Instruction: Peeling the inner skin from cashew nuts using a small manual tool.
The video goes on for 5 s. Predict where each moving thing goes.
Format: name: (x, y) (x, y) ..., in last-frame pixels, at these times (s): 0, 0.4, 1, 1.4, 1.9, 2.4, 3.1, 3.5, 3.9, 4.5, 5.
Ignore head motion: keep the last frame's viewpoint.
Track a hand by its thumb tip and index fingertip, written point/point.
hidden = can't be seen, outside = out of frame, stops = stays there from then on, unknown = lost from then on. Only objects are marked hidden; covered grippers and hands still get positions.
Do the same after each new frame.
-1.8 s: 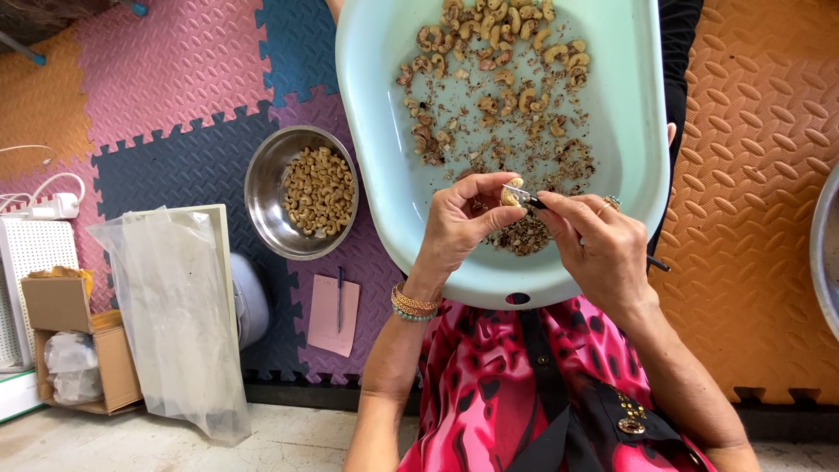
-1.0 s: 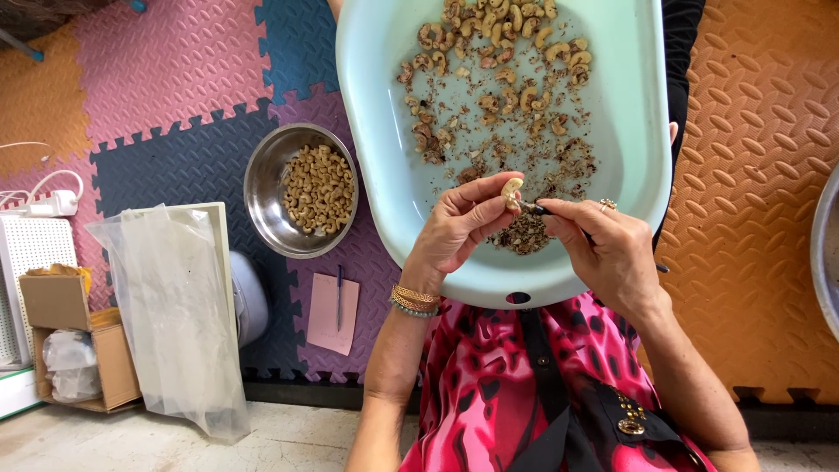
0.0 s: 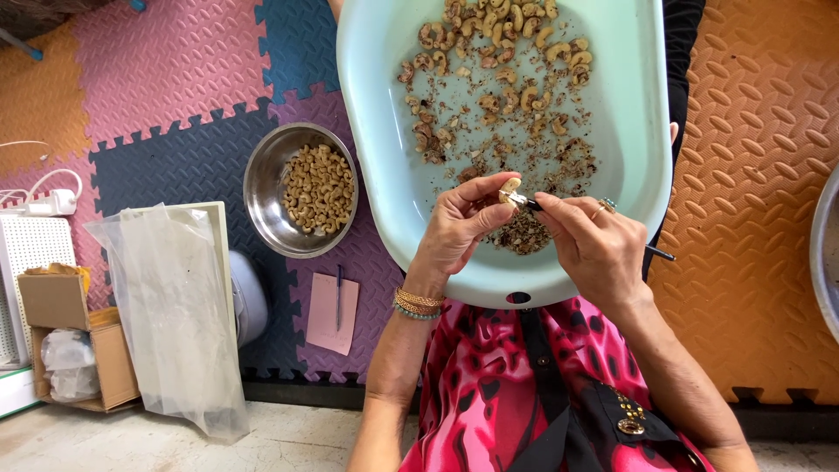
cashew nut: (509, 190) (504, 187) (507, 189) (506, 185) (507, 189) (511, 193) (506, 194) (501, 199) (522, 206) (516, 193) (514, 186)
small black-handled peeling knife: (535, 206) (550, 199) (536, 204) (532, 201) (542, 197) (540, 204) (539, 212) (549, 213) (558, 199) (546, 202) (541, 208)
left hand: (507, 207)/(508, 175) (498, 201)/(504, 172) (500, 201)/(509, 172) (499, 199)/(507, 171) (502, 202)/(510, 173) (503, 206)/(515, 177) (502, 210)/(508, 176) (493, 202)/(492, 189) (514, 210)/(517, 195) (508, 205)/(509, 190) (506, 200)/(503, 188)

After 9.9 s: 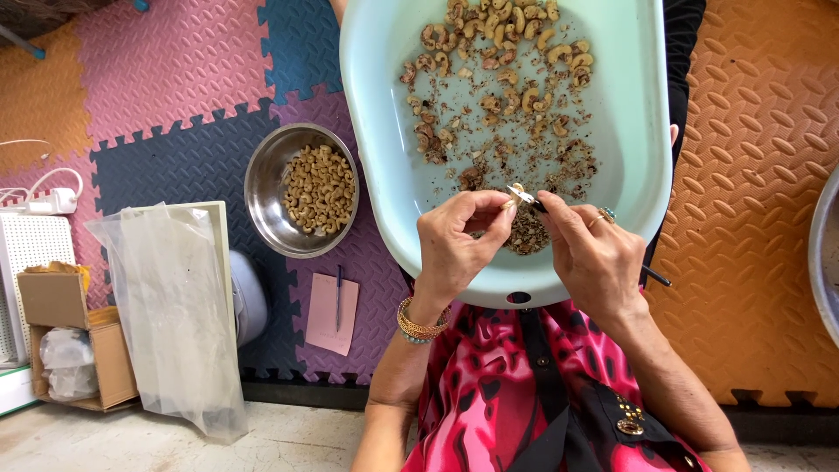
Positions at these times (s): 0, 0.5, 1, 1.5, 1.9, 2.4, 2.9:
cashew nut: (515, 194) (518, 201) (516, 194) (535, 211) (522, 199) (521, 215) (516, 205)
small black-handled peeling knife: (539, 206) (554, 197) (547, 214) (550, 184) (555, 214) (556, 211) (563, 198)
left hand: (513, 207)/(509, 200) (509, 213)/(508, 200) (504, 203)/(501, 189) (519, 221)/(520, 206) (508, 203)/(510, 182) (508, 215)/(513, 199) (500, 211)/(503, 200)
right hand: (555, 211)/(542, 195) (567, 203)/(552, 189) (558, 218)/(549, 201) (560, 193)/(547, 175) (534, 225)/(531, 208) (533, 221)/(531, 211) (541, 205)/(542, 192)

